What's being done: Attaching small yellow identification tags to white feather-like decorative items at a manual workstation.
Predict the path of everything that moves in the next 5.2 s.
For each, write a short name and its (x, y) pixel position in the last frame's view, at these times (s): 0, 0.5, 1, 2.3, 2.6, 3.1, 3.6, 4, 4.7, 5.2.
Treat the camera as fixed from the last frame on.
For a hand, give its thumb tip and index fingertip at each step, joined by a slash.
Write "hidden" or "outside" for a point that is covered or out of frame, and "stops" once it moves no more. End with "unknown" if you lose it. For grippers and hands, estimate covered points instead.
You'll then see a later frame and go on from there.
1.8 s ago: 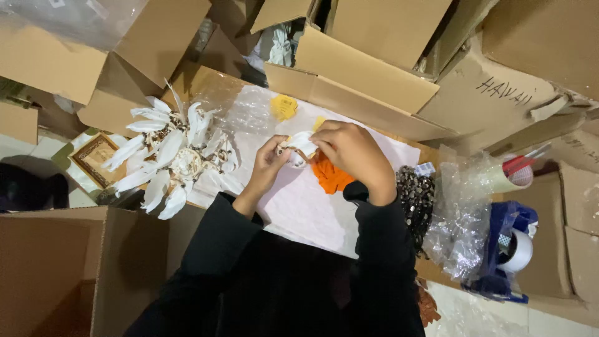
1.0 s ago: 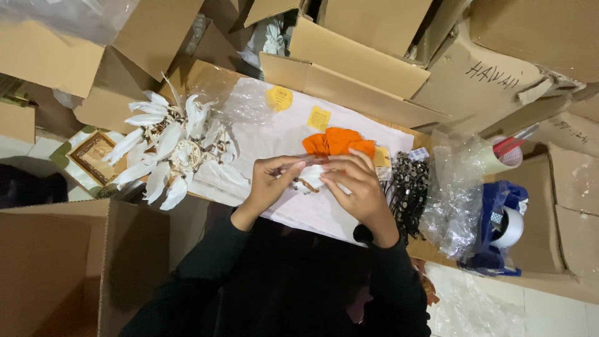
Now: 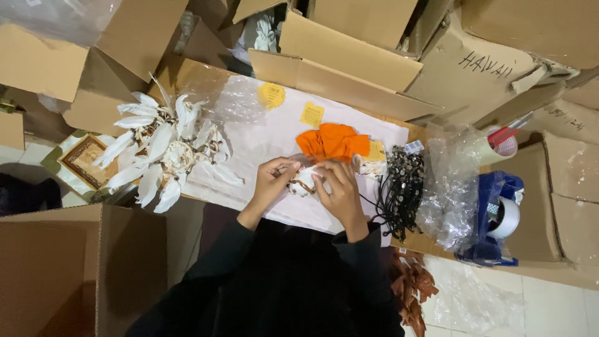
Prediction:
right hand: (313, 175)/(314, 172) (314, 177)/(316, 170) (310, 182)/(312, 181) (318, 174)/(319, 172) (320, 176)/(340, 155) (321, 174)/(329, 166) (321, 177)/(321, 170) (314, 177)/(315, 169) (325, 178)/(317, 172) (311, 187)/(313, 171)

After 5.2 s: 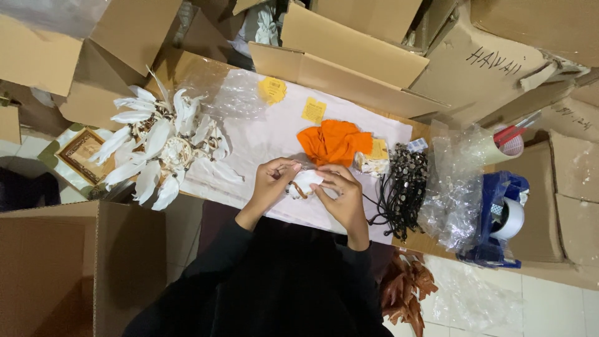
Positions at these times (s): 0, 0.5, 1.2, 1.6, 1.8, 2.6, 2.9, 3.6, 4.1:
right hand: (311, 187)/(314, 171) (315, 187)/(314, 181) (314, 192)/(316, 185) (317, 188)/(318, 182) (318, 187)/(320, 179) (320, 180)/(319, 179) (324, 179)/(321, 175) (319, 179)/(337, 168) (318, 182)/(320, 177)

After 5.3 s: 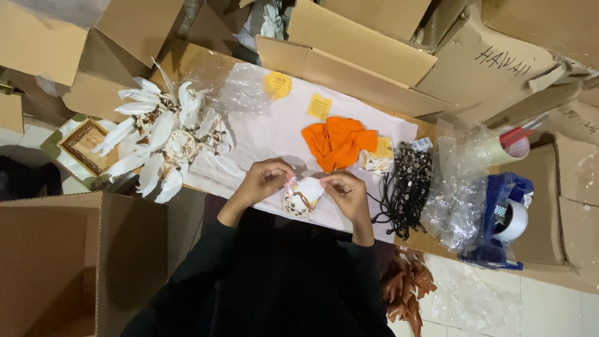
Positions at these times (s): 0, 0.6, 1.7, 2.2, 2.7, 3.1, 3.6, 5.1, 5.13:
small white dreamcatcher in clear bag with yellow tag: (302, 196) (299, 199) (295, 200) (298, 195) (297, 187) (311, 177) (314, 184) (395, 151) (393, 151)
left hand: (290, 178)/(296, 176) (287, 181)/(292, 182) (292, 185)/(290, 177) (289, 182)/(287, 169) (286, 177)/(282, 162) (289, 178)/(279, 151) (305, 188)/(308, 175) (346, 174)/(343, 159) (345, 172)/(341, 155)
right hand: (324, 185)/(321, 178) (322, 193)/(318, 190) (303, 185)/(320, 175) (319, 187)/(333, 179) (315, 200)/(321, 180) (320, 186)/(323, 184) (314, 204)/(321, 199) (411, 154)/(423, 151) (409, 153)/(420, 151)

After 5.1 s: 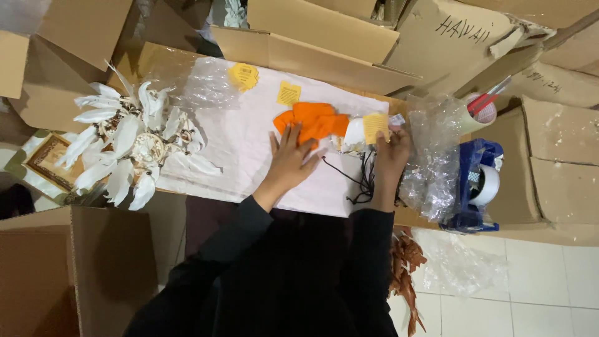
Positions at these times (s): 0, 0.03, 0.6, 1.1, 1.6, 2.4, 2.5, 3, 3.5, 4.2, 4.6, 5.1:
small white dreamcatcher in clear bag with yellow tag: (367, 130) (365, 131) (352, 132) stops
orange cloth: (312, 122) (309, 121) (292, 116) (300, 135) (290, 139) (291, 142) (291, 140) (296, 147) (301, 146) (287, 146) (352, 121) (280, 133)
white feather dreamcatcher: (148, 151) (148, 151) (148, 151) (148, 151) (143, 152) (146, 151) (148, 151) (228, 157) (281, 156) (277, 156) (282, 145) (273, 152)
left hand: (319, 158)/(315, 143) (317, 156)/(312, 140) (316, 153)/(299, 134) (291, 171)/(298, 145) (154, 162)/(140, 146) (143, 156)/(137, 148) (144, 156)/(139, 148) (202, 149)/(196, 135) (289, 140)/(294, 130) (280, 135)/(281, 125) (274, 130)/(275, 123) (270, 126)/(273, 116)
right hand: (381, 131)/(392, 127) (379, 131)/(389, 127) (357, 136)/(370, 122) (290, 165)/(289, 138) (281, 162)/(286, 142) (284, 163)/(290, 147) (284, 163)/(290, 148) (312, 157)/(315, 147) (301, 145)/(311, 123) (287, 139)/(287, 119) (367, 137)/(386, 106) (275, 125)/(274, 109)

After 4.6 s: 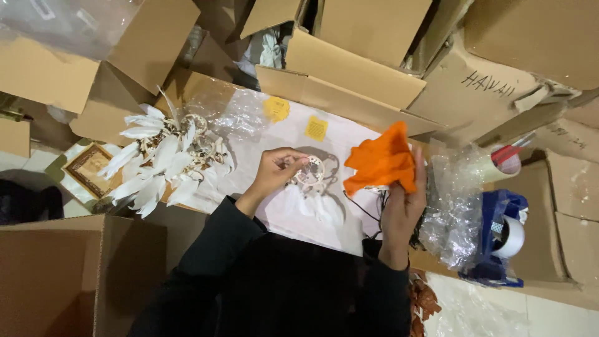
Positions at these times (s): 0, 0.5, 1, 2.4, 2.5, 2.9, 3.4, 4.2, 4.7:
orange cloth: (382, 161) (309, 162) (317, 166) (315, 165) (315, 166) (314, 167) (315, 166) (314, 168) (315, 162)
left hand: (305, 161)/(306, 155) (300, 157)/(304, 148) (310, 164)/(306, 168) (300, 153)/(304, 142) (302, 152)/(316, 152) (306, 156)/(310, 160) (309, 163)/(308, 171) (312, 161)/(306, 174) (312, 161)/(313, 169)
right hand: (397, 178)/(418, 151) (305, 156)/(306, 141) (331, 151)/(323, 149) (327, 152)/(325, 144) (328, 152)/(326, 142) (327, 152)/(325, 144) (319, 156)/(321, 142) (325, 153)/(322, 144) (332, 151)/(332, 140)

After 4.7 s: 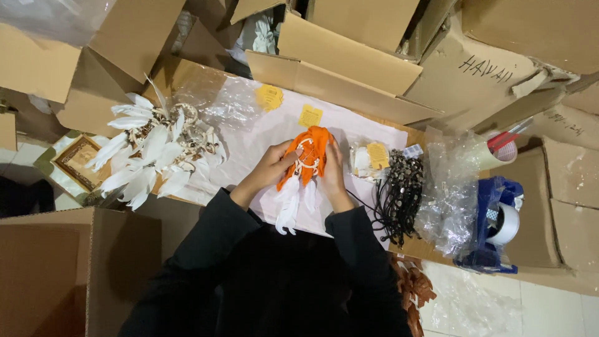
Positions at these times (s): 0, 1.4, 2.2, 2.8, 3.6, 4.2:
orange cloth: (308, 153) (310, 154) (312, 152) (311, 153) (314, 143) (328, 146)
white feather dreamcatcher: (304, 161) (305, 163) (303, 161) (301, 163) (306, 145) (281, 145)
left hand: (304, 151)/(305, 159) (302, 157)/(305, 154) (299, 151)/(304, 154) (299, 152)/(303, 155) (308, 159)/(298, 130) (285, 136)/(293, 141)
right hand: (324, 141)/(325, 129) (329, 136)/(319, 129) (328, 138)/(327, 136) (317, 139)/(318, 130) (337, 135)/(330, 128) (355, 135)/(348, 124)

